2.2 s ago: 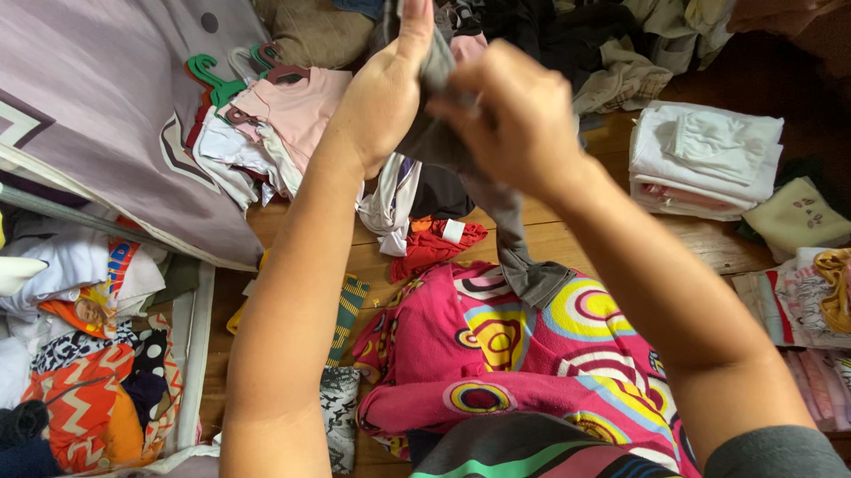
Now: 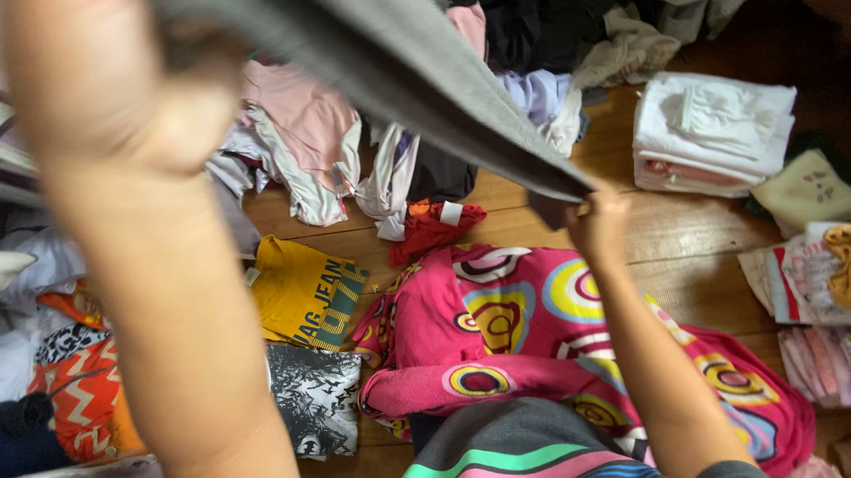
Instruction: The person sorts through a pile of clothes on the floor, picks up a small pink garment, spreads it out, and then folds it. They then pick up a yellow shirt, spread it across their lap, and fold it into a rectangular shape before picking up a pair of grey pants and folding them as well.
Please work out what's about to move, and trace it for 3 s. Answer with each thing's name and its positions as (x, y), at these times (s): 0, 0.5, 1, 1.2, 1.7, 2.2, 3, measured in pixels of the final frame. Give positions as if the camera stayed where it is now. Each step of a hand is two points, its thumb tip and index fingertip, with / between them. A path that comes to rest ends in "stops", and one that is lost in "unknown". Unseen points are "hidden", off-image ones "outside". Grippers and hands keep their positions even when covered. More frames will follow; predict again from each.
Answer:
grey pants: (399, 80) (443, 326) (565, 281) (581, 318) (559, 319) (621, 259) (545, 291)
left hand: outside (271, 322)/(279, 287) (615, 336)/(625, 288) (562, 310)/(567, 285) (500, 297)/(466, 264) (495, 304)/(503, 254) (470, 259)/(515, 276)
right hand: (565, 202)/(574, 191) (590, 368)/(592, 358) (675, 287)/(616, 254) (656, 308)/(652, 292) (633, 317)/(643, 326) (725, 231)/(708, 225) (492, 340)/(496, 319)

